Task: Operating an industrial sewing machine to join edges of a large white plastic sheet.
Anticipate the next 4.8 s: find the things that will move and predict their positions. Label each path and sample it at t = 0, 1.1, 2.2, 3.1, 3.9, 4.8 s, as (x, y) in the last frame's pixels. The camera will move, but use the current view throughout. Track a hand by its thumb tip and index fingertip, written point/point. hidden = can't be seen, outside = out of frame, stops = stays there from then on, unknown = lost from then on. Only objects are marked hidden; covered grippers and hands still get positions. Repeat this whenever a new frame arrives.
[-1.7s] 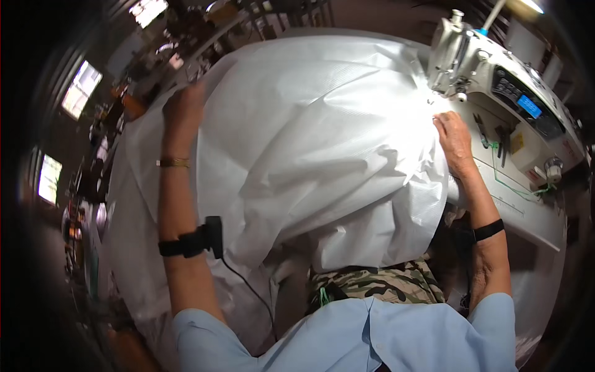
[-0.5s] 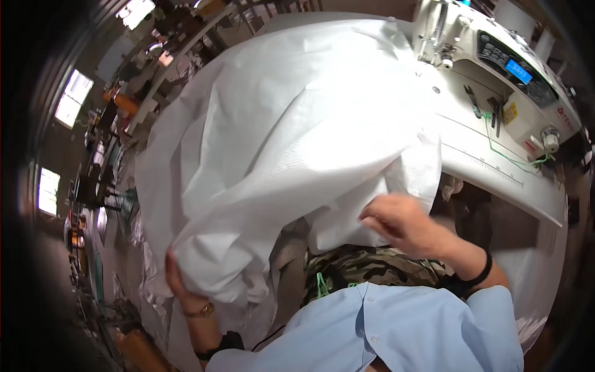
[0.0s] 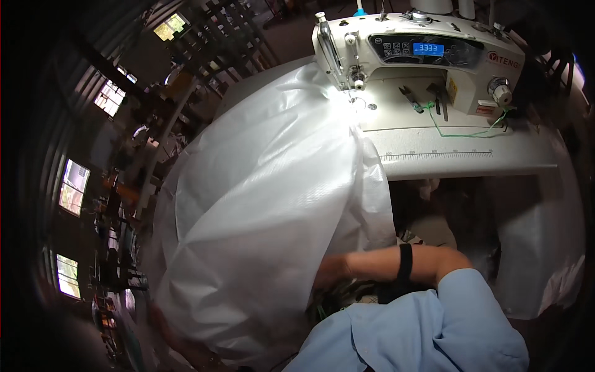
large white plastic sheet: (265, 209) (271, 229) (270, 231) (271, 213) (254, 225) (239, 211)
left hand: (165, 314)/(160, 299) (336, 255)/(330, 244) (340, 267)/(342, 266) (329, 256)/(327, 263) (332, 258)/(335, 256) (262, 235)/(262, 232)
right hand: (286, 308)/(282, 313) (375, 243)/(372, 247) (344, 289)/(352, 285) (348, 290)/(347, 283) (347, 289)/(353, 286) (303, 226)/(307, 213)

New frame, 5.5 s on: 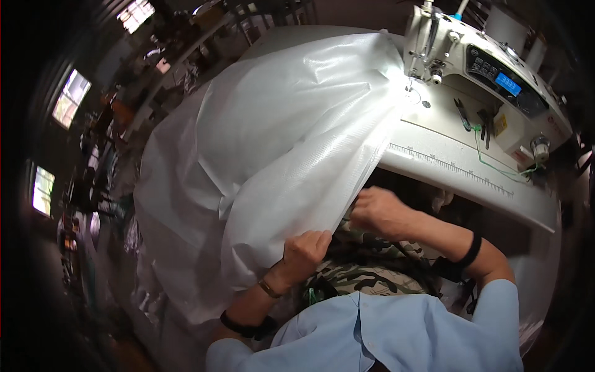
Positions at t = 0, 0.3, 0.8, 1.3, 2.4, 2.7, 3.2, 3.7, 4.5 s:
large white plastic sheet: (260, 163) (258, 176) (253, 190) (256, 183) (270, 169) (270, 163) (270, 146) (267, 148) (270, 153)
left hand: (325, 241)/(324, 241) (328, 239)/(329, 230) (344, 238)/(337, 221) (332, 230)/(334, 222) (363, 240)/(360, 243) (375, 212)/(369, 212) (401, 138)/(397, 137) (397, 182)/(390, 146) (328, 225)/(324, 224)
right hand: (353, 223)/(353, 214) (365, 187)/(365, 182) (356, 224)/(350, 208) (367, 190)/(378, 176) (389, 134)/(408, 120) (394, 130)/(408, 118) (404, 121)/(411, 109) (411, 113)/(417, 109) (401, 173)/(405, 166)

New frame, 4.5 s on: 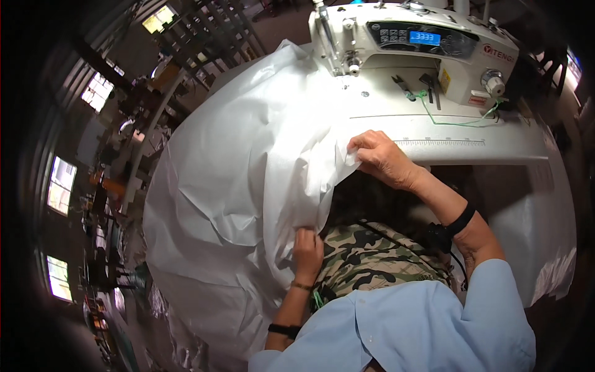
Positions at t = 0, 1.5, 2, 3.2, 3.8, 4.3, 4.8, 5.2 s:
large white plastic sheet: (242, 191) (255, 193) (253, 199) (250, 197) (247, 199) (249, 204) stops
left hand: (318, 238)/(314, 237) (337, 226)/(335, 228) (343, 225)/(342, 226) (345, 232)/(338, 233) (345, 231)/(347, 227) (347, 224)/(345, 232) (346, 225)/(346, 234) (342, 224)/(345, 229)
right hand: (362, 168)/(361, 160) (370, 231)/(371, 241) (355, 235)/(356, 239) (356, 248)/(358, 240) (347, 252)/(346, 252) (358, 245)/(358, 244) (358, 235)/(355, 240) (348, 235)/(349, 241)

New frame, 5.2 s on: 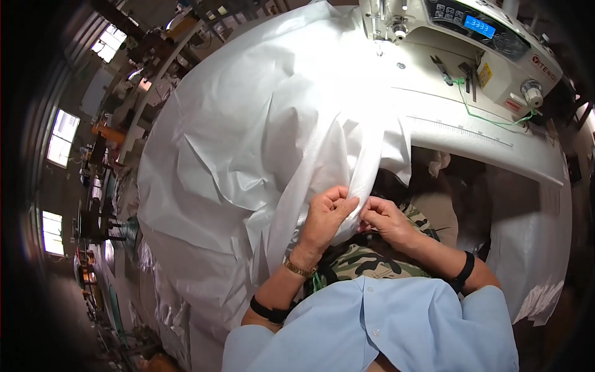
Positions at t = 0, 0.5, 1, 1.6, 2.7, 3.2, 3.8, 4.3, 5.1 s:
large white plastic sheet: (256, 163) (259, 154) (249, 168) (242, 177) (231, 122) (248, 149) (248, 161) (245, 166) (244, 165)
left hand: (357, 198)/(358, 204) (348, 193)/(348, 197) (354, 191)/(355, 188) (360, 194)/(367, 177) (328, 136)/(324, 136) (340, 188)/(339, 189) (349, 192)/(344, 196) (338, 193)/(334, 161) (350, 179)/(353, 170)
right hand: (359, 211)/(357, 217) (379, 191)/(383, 189) (395, 182)/(398, 179) (367, 184)/(367, 179) (258, 170)/(254, 163) (352, 201)/(352, 194) (357, 189)/(355, 182) (352, 185)/(348, 178) (359, 156)/(364, 141)

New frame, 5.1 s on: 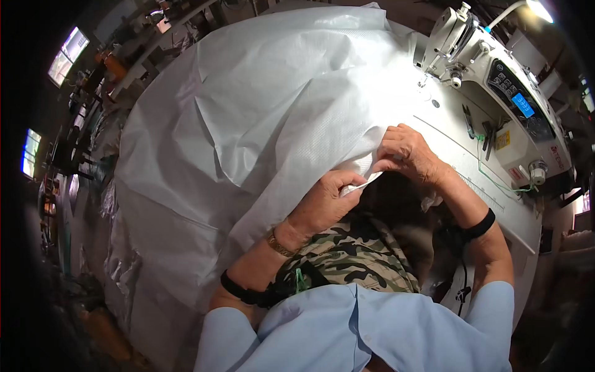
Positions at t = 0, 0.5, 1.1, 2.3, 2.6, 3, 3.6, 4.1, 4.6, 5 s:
large white plastic sheet: (256, 144) (274, 123) (280, 107) (287, 94) (287, 89) (281, 94) (291, 111) (286, 110) (267, 130) (281, 121)
left hand: (362, 194)/(367, 187) (362, 204)/(364, 200) (383, 179)/(382, 182) (397, 129)/(396, 127) (405, 120)/(402, 121) (404, 114)/(402, 115) (339, 62)/(357, 52) (265, 69)/(251, 61) (150, 131)/(146, 128) (239, 150)/(236, 121)
right hand: (375, 174)/(384, 162) (391, 143)/(402, 119) (400, 129)/(413, 108) (416, 110)/(414, 105) (417, 109)/(415, 107) (419, 110)/(416, 109) (419, 120)/(419, 112) (411, 122)/(407, 111) (429, 117)/(429, 113) (364, 211)/(370, 197)

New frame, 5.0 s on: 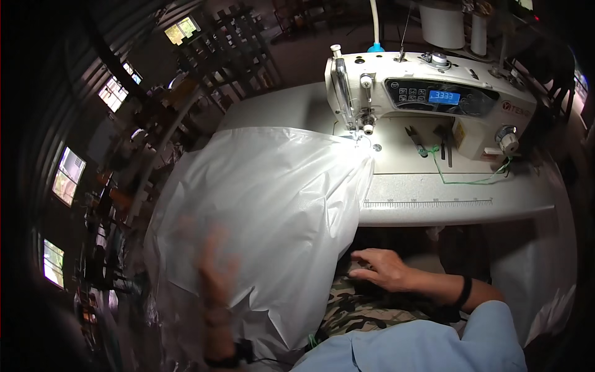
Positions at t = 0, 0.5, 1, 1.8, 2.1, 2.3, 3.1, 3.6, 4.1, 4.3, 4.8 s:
large white plastic sheet: (256, 228) (241, 225) (223, 234) (162, 211) (157, 213) (172, 218) (255, 243) (260, 243) (257, 243) (261, 244) (262, 245)
left hand: (234, 260)/(223, 241) (338, 317)/(333, 298) (185, 310)/(166, 300) unknown
right hand: (351, 270)/(356, 256) (263, 263)/(257, 250) (279, 274)/(284, 250) (256, 230)/(262, 235) (258, 222)/(256, 225) (275, 260)/(276, 263) (348, 284)/(349, 290) (376, 255)/(386, 254) (319, 250)/(316, 261) (334, 234)/(324, 244) (302, 302)/(295, 291)

